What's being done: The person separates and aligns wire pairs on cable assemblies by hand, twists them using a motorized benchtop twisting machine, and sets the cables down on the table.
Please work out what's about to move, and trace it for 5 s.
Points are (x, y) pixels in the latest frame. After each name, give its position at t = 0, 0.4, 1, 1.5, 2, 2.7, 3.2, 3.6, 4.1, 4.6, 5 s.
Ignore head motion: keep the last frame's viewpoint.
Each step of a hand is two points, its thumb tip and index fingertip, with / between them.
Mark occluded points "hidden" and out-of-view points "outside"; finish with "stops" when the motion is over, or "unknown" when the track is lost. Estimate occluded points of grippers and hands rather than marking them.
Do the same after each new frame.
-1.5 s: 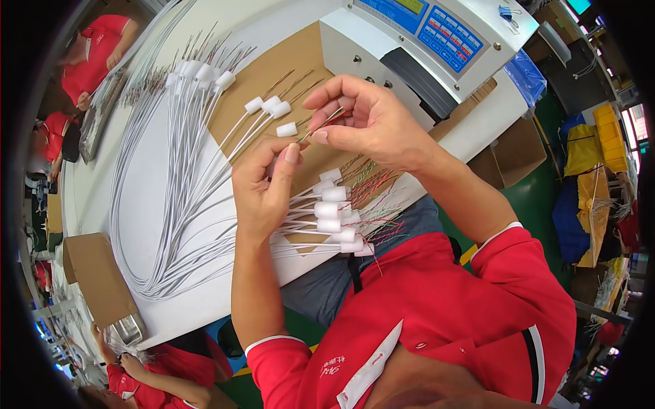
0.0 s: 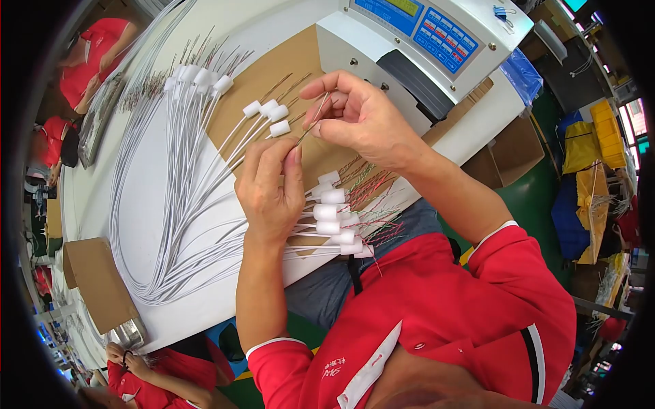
white cable with cylindrical cap and colored wire ends: (300, 141) (299, 142) (295, 142) (293, 142) (308, 150) (272, 163) (289, 165) (268, 171) (273, 166) (267, 180) (265, 175)
left hand: (292, 147)/(293, 140) (292, 148)/(293, 139) (290, 148)/(294, 143) (285, 149)/(289, 142) (301, 153)/(301, 144) (297, 155)/(292, 138) (304, 155)/(298, 131) (303, 160)/(289, 138) (313, 164)/(293, 132) (304, 157)/(279, 128) (305, 160)/(283, 132)
right hand: (312, 128)/(300, 97) (307, 137)/(293, 105) (304, 140)/(291, 109) (301, 138)/(288, 108) (326, 132)/(305, 106) (336, 158)/(327, 159) (332, 146)/(326, 137) (342, 141)/(327, 127) (348, 155)/(330, 131) (332, 228)/(309, 230) (337, 194)/(321, 182)

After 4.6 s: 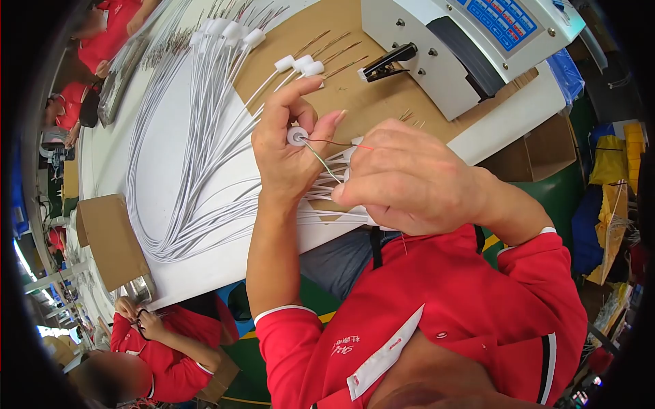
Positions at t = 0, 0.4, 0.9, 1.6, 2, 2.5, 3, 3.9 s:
white cable with cylindrical cap and colored wire ends: (297, 136) (295, 131) (338, 112) (326, 101) (327, 100) (326, 99) (320, 100) (311, 82)
left hand: (340, 116)/(315, 81) (341, 119)/(319, 86) (340, 108)/(340, 102) (343, 92)/(340, 88) (342, 91)/(339, 87) (343, 89)/(339, 88) (334, 81)/(335, 88) (317, 76)/(324, 85)
right hand: (364, 196)/(341, 196) (375, 159)/(360, 143) (389, 98)/(378, 82) (401, 59)/(401, 56) (399, 60)/(403, 57) (403, 59)/(396, 43) (400, 44)/(391, 22) (394, 50)/(391, 27)

